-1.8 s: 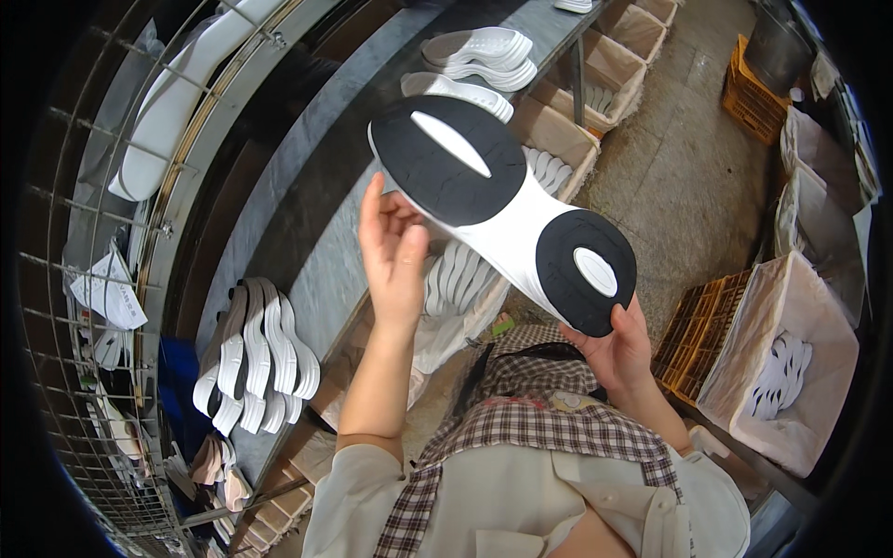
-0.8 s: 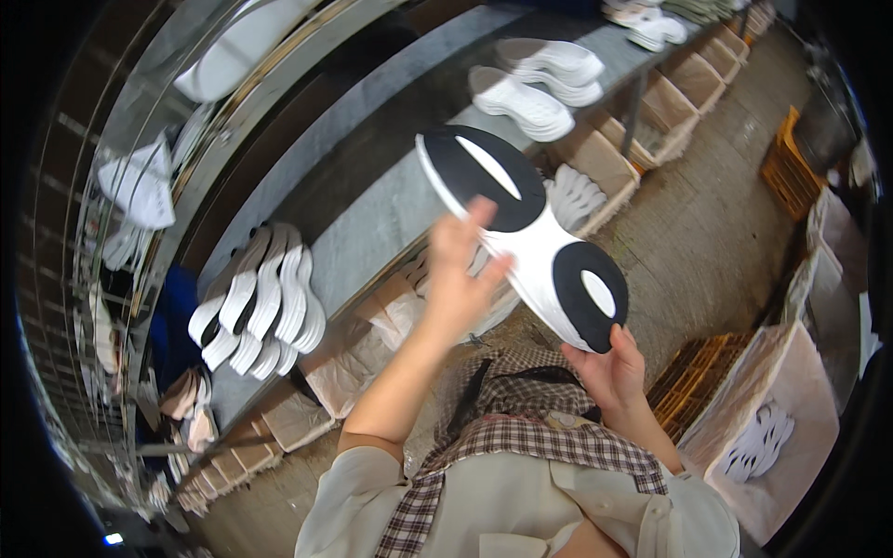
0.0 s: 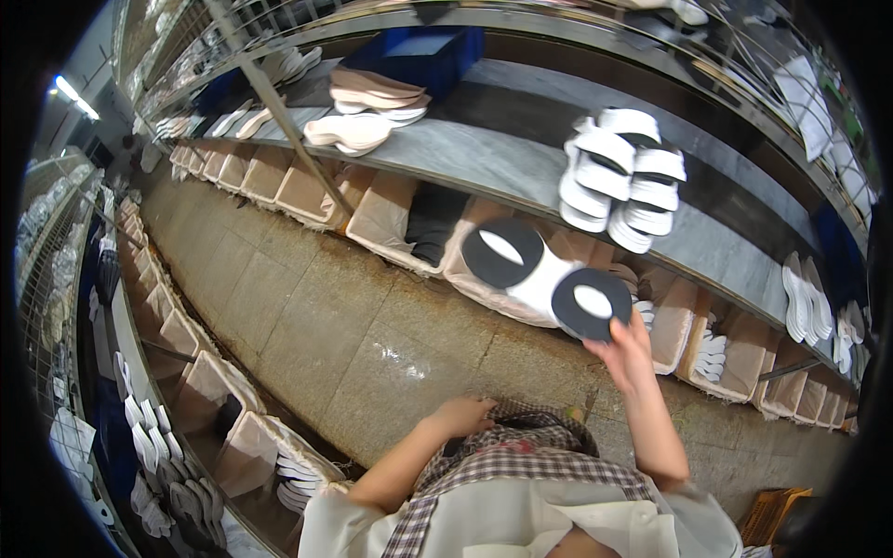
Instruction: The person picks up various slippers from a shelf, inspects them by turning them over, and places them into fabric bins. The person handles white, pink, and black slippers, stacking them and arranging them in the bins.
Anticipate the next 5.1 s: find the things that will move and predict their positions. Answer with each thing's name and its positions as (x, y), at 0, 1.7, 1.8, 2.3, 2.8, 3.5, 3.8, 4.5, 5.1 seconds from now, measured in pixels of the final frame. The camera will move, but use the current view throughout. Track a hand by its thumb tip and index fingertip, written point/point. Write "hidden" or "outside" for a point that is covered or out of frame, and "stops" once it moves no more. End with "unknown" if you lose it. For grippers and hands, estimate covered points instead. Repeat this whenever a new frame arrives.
white sole with black oval tread pads: (546, 279) (334, 122) stops
stack of pink soles: hidden (294, 67) (294, 67) (371, 63) (373, 71) (178, 153) (181, 158) (180, 154) (168, 148)
left hand: (493, 427)/(491, 405) (244, 297)/(246, 291) (240, 293)/(243, 288) (233, 246)/(235, 247) (231, 201)/(235, 198) (196, 165)/(206, 165) (207, 171)/(215, 167) (206, 168)/(213, 163) (183, 157)/(193, 151)
right hand: (615, 321)/(613, 298) (249, 140)/(252, 145) (259, 125)/(262, 130) (371, 69)/(381, 63) (373, 66)/(375, 66) (190, 158)/(197, 152) (188, 149)/(189, 150) stops

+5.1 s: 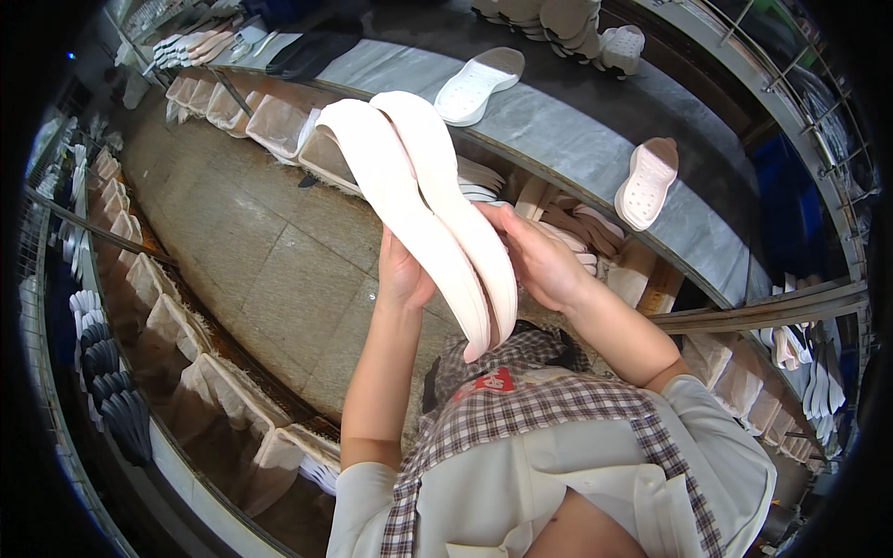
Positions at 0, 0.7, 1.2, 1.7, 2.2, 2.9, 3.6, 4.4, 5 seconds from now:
stack of pink soles: (426, 216) (390, 222) (405, 223) (400, 232) (401, 234) (417, 227) (445, 223) (437, 229) (422, 236)
left hand: (401, 206)/(434, 183) (376, 204)/(402, 170) (394, 219)/(418, 184) (353, 217)/(388, 184) (362, 222)/(403, 186) (427, 231)/(425, 193) (418, 214)/(421, 196) (408, 229)/(407, 207) (330, 267)/(388, 213)
right hand: (504, 205)/(462, 209) (470, 258)/(446, 223) (458, 283)/(449, 227) (454, 316)/(464, 236) (459, 316)/(468, 236) (465, 298)/(463, 230) (506, 189)/(465, 196) (486, 250)/(471, 228) (571, 216)/(515, 201)

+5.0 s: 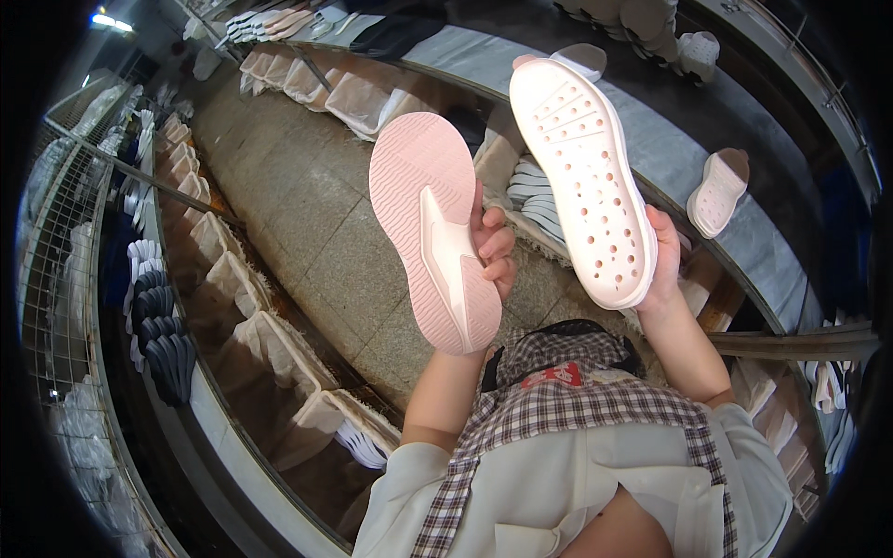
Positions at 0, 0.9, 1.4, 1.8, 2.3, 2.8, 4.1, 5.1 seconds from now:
stack of pink soles: (509, 209) (587, 227) (624, 232) (678, 222) (763, 237) (778, 224) stops
single pink sole: (717, 193) (717, 193) (717, 193) (717, 193) (717, 193) (745, 207) stops
stack of white soles with black treads: (649, 25) (649, 25) (649, 25) (649, 25) (649, 25) (649, 25) (649, 49) (654, 54)
left hand: (416, 230)/(478, 185) (583, 260)/(556, 203) (611, 259)/(591, 205) (666, 261)/(644, 199) (691, 251)/(698, 231) (684, 270)/(688, 243) (450, 262)/(445, 253) (416, 260)/(412, 252)
right hand: (648, 209)/(596, 189) (585, 286)/(633, 207) (618, 281)/(665, 215) (660, 280)/(717, 225) (781, 231)/(762, 224) (802, 224)/(796, 227) (679, 54)/(674, 55) (701, 116)/(698, 127)

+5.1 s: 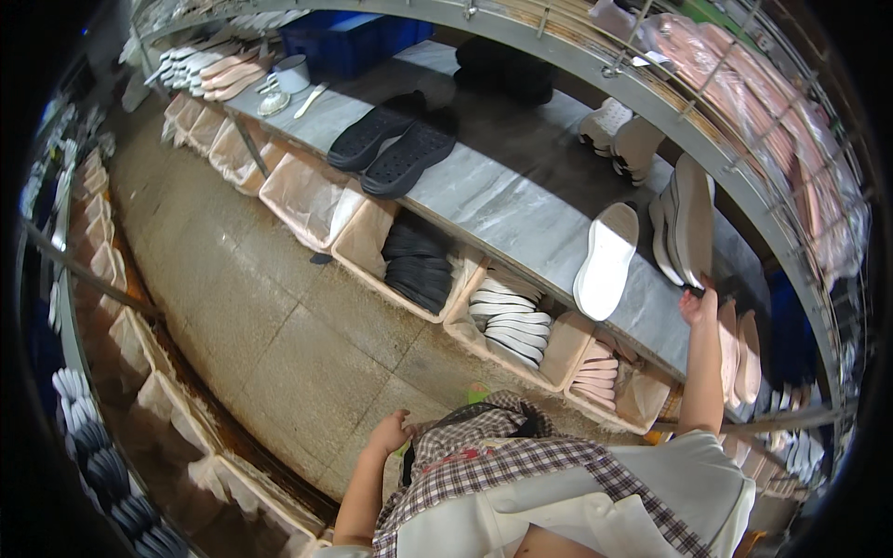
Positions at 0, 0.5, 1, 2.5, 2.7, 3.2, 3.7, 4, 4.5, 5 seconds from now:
stack of white soles with black treads: (684, 223) (684, 317) (566, 337) (377, 364) (387, 383) (395, 411) (385, 410) (345, 387) (324, 388) (310, 381)
left hand: (416, 428)/(404, 414) (403, 403)/(400, 383) (512, 408)/(502, 315) (335, 345)/(343, 320) (347, 355)/(366, 344) (370, 382)/(388, 380) (351, 383)/(373, 382) (311, 367)/(334, 364) unknown
right hand: (702, 274)/(694, 279) (681, 393)/(677, 378) (583, 426)/(610, 364) (435, 349)/(413, 337) (436, 347)/(411, 362) (434, 374)/(413, 396) (418, 370)/(396, 396) (382, 345)/(369, 370) (351, 343)/(350, 364) (339, 364)/(350, 343)

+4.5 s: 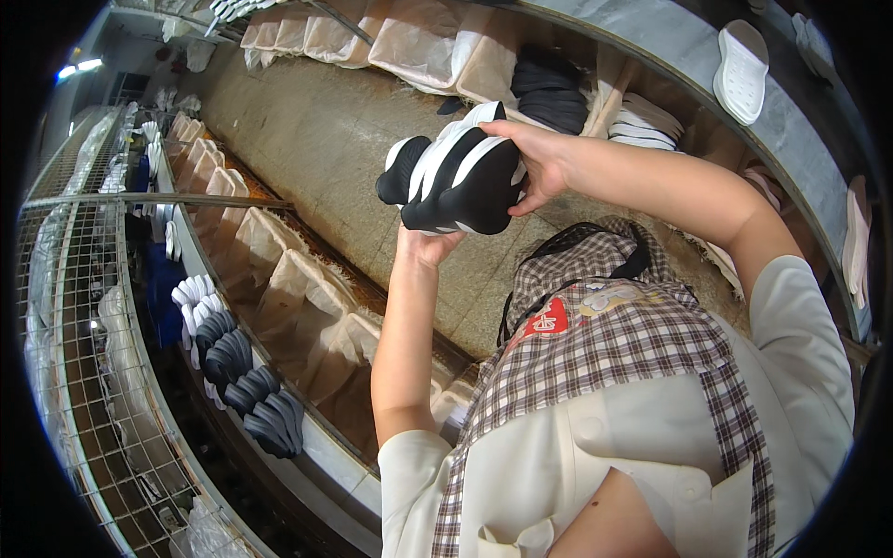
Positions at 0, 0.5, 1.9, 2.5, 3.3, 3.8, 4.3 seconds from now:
stack of white soles with black treads: (453, 173) (439, 167) (418, 157) (434, 155) (461, 155) (460, 174) (461, 182)
right hand: (483, 127)/(484, 161) (469, 132)/(482, 133) (504, 211)/(494, 107) (526, 203)/(498, 110) (531, 195)/(498, 104) (515, 177)/(489, 88) (510, 167)/(483, 66)

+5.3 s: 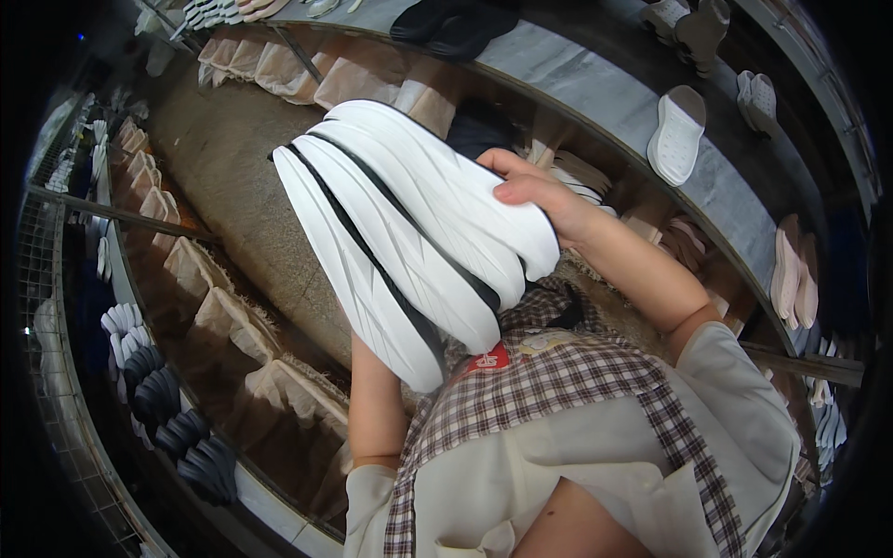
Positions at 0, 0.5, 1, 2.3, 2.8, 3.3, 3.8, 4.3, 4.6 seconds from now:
stack of white soles with black treads: (416, 237) (397, 249) (394, 250) (340, 315) (354, 292) (369, 283) (404, 245) (461, 209) (590, 198)
left hand: (373, 251)/(378, 225) (377, 252)/(383, 224) (368, 250)/(373, 222) (330, 329)/(343, 289) (315, 326)/(329, 283) (309, 305)/(328, 255) (353, 238)/(369, 222) (429, 178)/(441, 170) (593, 132)/(597, 112)
right hand: (494, 184)/(464, 175) (497, 228)/(452, 181) (486, 237)/(456, 196) (349, 286)/(339, 252) (417, 226)/(380, 219) (459, 217)/(420, 223) (498, 220)/(453, 221) (548, 215)/(512, 183) (639, 217)/(611, 175)

